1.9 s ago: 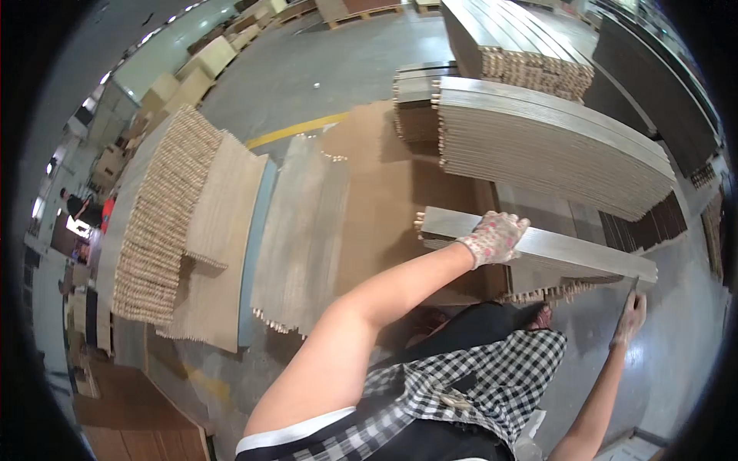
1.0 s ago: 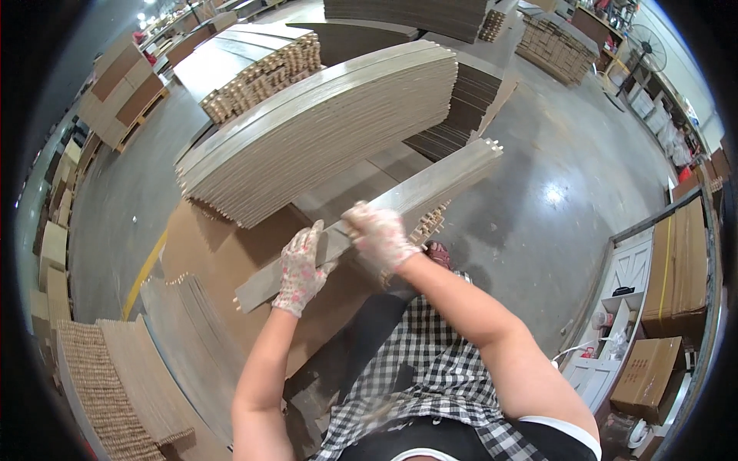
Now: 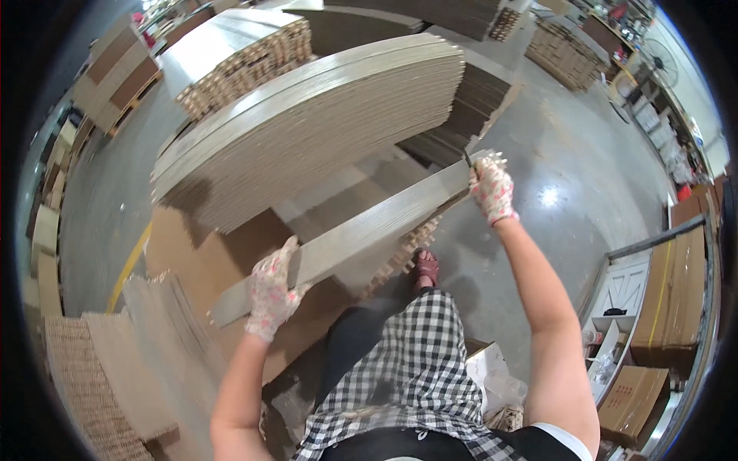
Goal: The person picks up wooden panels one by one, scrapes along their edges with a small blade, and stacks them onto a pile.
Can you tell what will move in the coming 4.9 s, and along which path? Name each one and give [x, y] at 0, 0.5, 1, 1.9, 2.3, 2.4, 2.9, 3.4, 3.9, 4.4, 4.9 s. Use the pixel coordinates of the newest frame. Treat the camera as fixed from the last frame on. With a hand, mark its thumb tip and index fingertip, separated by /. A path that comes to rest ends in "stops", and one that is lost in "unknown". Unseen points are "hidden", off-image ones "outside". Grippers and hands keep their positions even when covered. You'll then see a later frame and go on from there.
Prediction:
small metal blade: [468, 159] [374, 199] [279, 272] [300, 251] [274, 268] [319, 233] [326, 233] [435, 178] [513, 142] [425, 246] [385, 274]
long gray wooden panel with dowels: [363, 228] [341, 234] [341, 234] [341, 233] [335, 237] [338, 237] [328, 241] [329, 246] [363, 226] [307, 262] [188, 346]
left hand: [308, 286]/[293, 240] [210, 330]/[192, 319] [226, 333]/[215, 322] [227, 305]/[214, 291] [227, 306]/[218, 293] [231, 302]/[223, 290] [228, 304]/[224, 290] [209, 314]/[191, 293] [296, 273]/[278, 243] [291, 309]/[263, 279] [231, 389]/[212, 388]
right hand: [475, 170]/[476, 168] [382, 214]/[381, 208] [277, 269]/[276, 265] [307, 261]/[310, 262] [295, 273]/[292, 269] [318, 255]/[319, 250] [331, 234]/[330, 235] [254, 289]/[251, 282] [511, 148]/[514, 154] [425, 263]/[425, 264] [387, 286]/[386, 287]

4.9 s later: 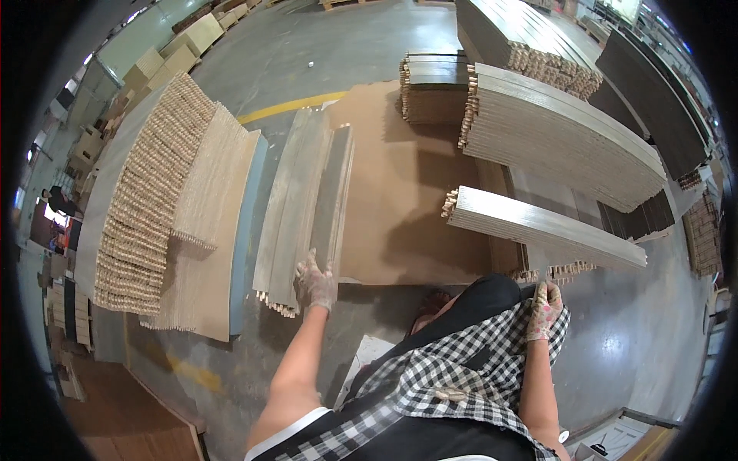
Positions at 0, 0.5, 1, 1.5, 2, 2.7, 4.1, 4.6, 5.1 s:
small metal blade: [547, 274] [538, 272] [587, 257] [625, 243] hidden hidden [530, 221] [629, 250] [563, 263]
long gray wooden panel with dowels: [553, 225] [553, 225] [554, 233] [563, 230] [546, 224] [550, 219] [564, 233] stops
left hand: [329, 265]/[312, 251] [323, 247]/[320, 231] [451, 222]/[455, 191] [458, 214]/[454, 186] [365, 211]/[360, 194] [482, 210]/[488, 186] [505, 238]/[518, 210] [504, 237]/[513, 212] [400, 195]/[396, 174]
right hand: [542, 283]/[538, 284] [535, 282]/[535, 282] [546, 230]/[547, 228] [625, 250]/[625, 250] [449, 210]/[451, 207] [552, 222]/[550, 226] [532, 230]/[534, 228] [630, 258]/[630, 259] [405, 226]/[405, 224]

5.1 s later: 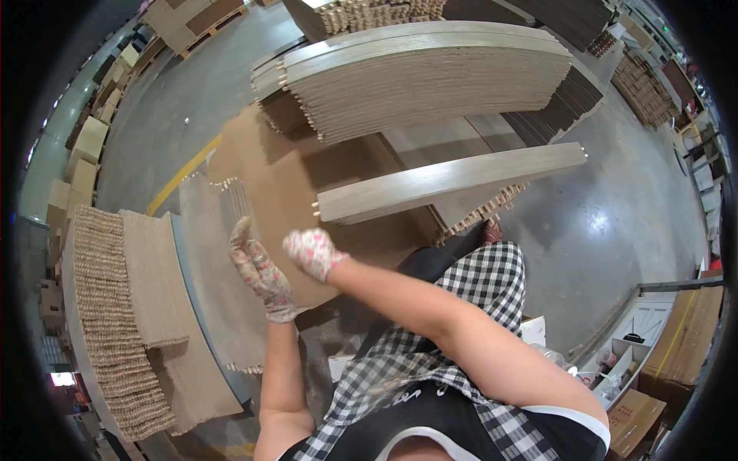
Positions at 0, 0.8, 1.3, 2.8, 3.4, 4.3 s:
small metal blade: [484, 197] [348, 283] [361, 285] hidden [348, 282] hidden
long gray wooden panel with dowels: [455, 175] [358, 203] [227, 262] [234, 263] stops
long gray wooden panel with dowels: hidden [444, 174] [444, 174] [444, 174] [447, 173] [470, 174]
left hand: [257, 241]/[246, 223] [322, 284]/[293, 255] [269, 314]/[246, 308] [307, 225]/[286, 202] [371, 211]/[367, 172] [364, 225]/[367, 192]
right hand: [298, 250]/[296, 249] [351, 284]/[356, 279] [365, 286]/[369, 284] [440, 185]/[437, 177] [356, 289]/[356, 284] [468, 177]/[468, 174]

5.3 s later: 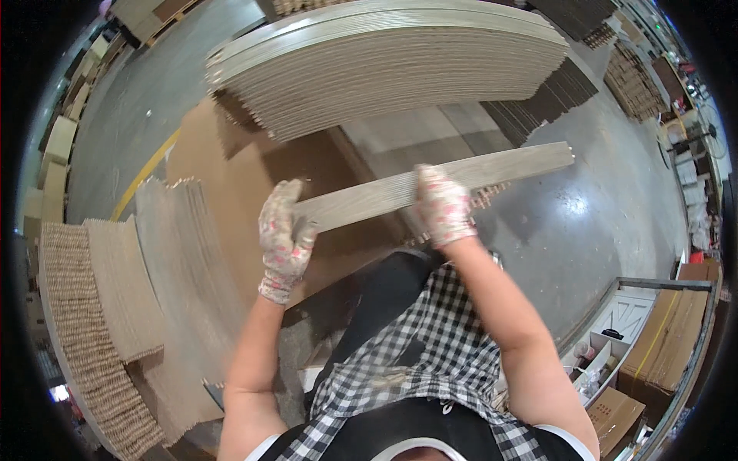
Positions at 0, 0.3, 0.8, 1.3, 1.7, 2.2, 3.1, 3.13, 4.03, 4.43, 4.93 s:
small metal blade: [416, 175] [392, 217] [360, 275] [333, 268] [339, 270] [336, 192] hidden hidden [373, 267] hidden hidden
long gray wooden panel with dowels: [432, 183] [426, 188] [420, 185] [214, 243] [210, 258] [202, 262] stops
long gray wooden panel with dowels: hidden hidden hidden [426, 182] [426, 182] [427, 180] [438, 182] [438, 182] [439, 177] [445, 180] [454, 181]
left hand: [322, 225]/[303, 190] [230, 267]/[213, 246] [388, 209]/[382, 173] [253, 324]/[227, 316] [239, 315]/[223, 312] [306, 230]/[281, 205] [240, 269]/[211, 243] [238, 268]/[212, 243] [343, 223]/[337, 181] [335, 229]/[329, 189] [334, 233]/[326, 190]
right hand: [424, 191]/[422, 183] [277, 275]/[273, 271] [356, 276]/[355, 266] [340, 273]/[342, 268] [347, 275]/[348, 271] [356, 212]/[354, 200] [302, 231]/[298, 226] [292, 244]/[288, 240] [387, 272]/[389, 270] [463, 184]/[461, 177] [555, 163]/[557, 162]

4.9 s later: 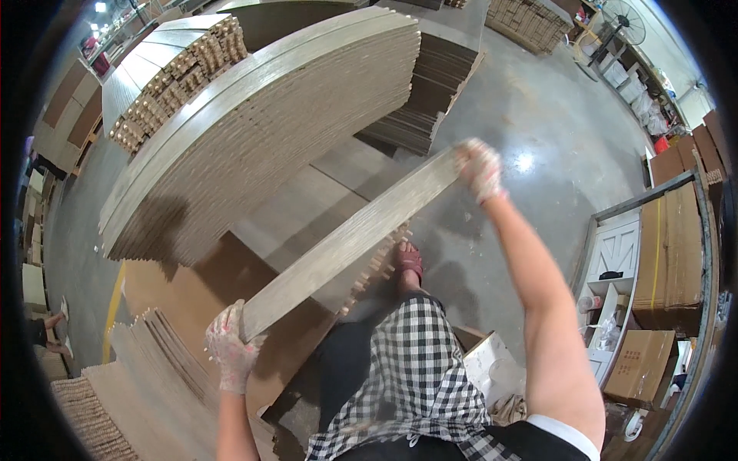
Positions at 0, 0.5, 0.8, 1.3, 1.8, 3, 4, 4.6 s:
small metal blade: hidden hidden [315, 246] [237, 320] [481, 139] [410, 253] [307, 257] [473, 128]
long gray wooden panel with dowels: [346, 242] [318, 262] [300, 278] [300, 278] [328, 257] [185, 386] stops
long gray wooden panel with dowels: hidden hidden hidden hidden hidden [325, 241] [326, 246] [344, 243]
left hand: [263, 337]/[237, 304] [257, 332]/[230, 303] [205, 396]/[191, 381] [213, 395]/[197, 379] [311, 298]/[286, 260] [229, 416]/[210, 416] [227, 336]/[202, 322] [244, 343]/[218, 327]
right hand: [454, 158]/[456, 156] [282, 308]/[278, 301] [313, 265]/[316, 265] [252, 321]/[256, 320] [482, 149]/[485, 147] [413, 263]/[413, 257] [324, 262]/[322, 261] [470, 143]/[471, 141]

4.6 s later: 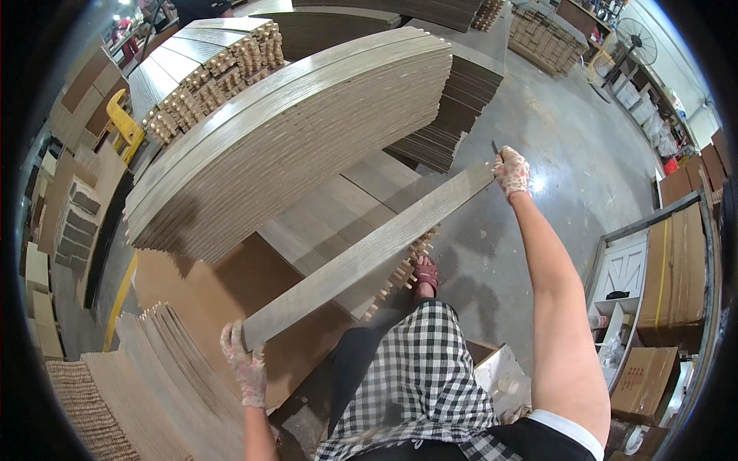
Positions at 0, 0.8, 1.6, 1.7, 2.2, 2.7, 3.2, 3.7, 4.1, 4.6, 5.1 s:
small metal blade: [496, 149] [308, 275] [347, 311] [357, 309] [362, 308] [356, 308] [351, 314] [363, 291] [435, 222] [495, 161] [298, 300]
long gray wooden panel with dowels: [371, 250] [341, 265] [350, 259] [352, 254] [319, 233] [324, 222] [350, 247] [373, 253] [374, 252] [380, 251] [354, 270]
left hand: [262, 341]/[237, 323] [235, 380]/[221, 368] [289, 315]/[272, 284] [287, 315]/[270, 281] [281, 309]/[263, 281] [271, 285]/[257, 260] [279, 316]/[263, 287] [295, 321]/[283, 284] [298, 328]/[281, 290] [294, 336]/[281, 296] [283, 333]/[253, 304]
right hand: [493, 162]/[494, 160] [317, 288]/[313, 282] [354, 322]/[351, 320] [363, 318]/[359, 317] [367, 317]/[364, 310] [358, 319]/[358, 311] [358, 325]/[359, 315] [370, 307]/[370, 300] [429, 221]/[428, 220] [495, 171]/[495, 170] [329, 303]/[324, 297]

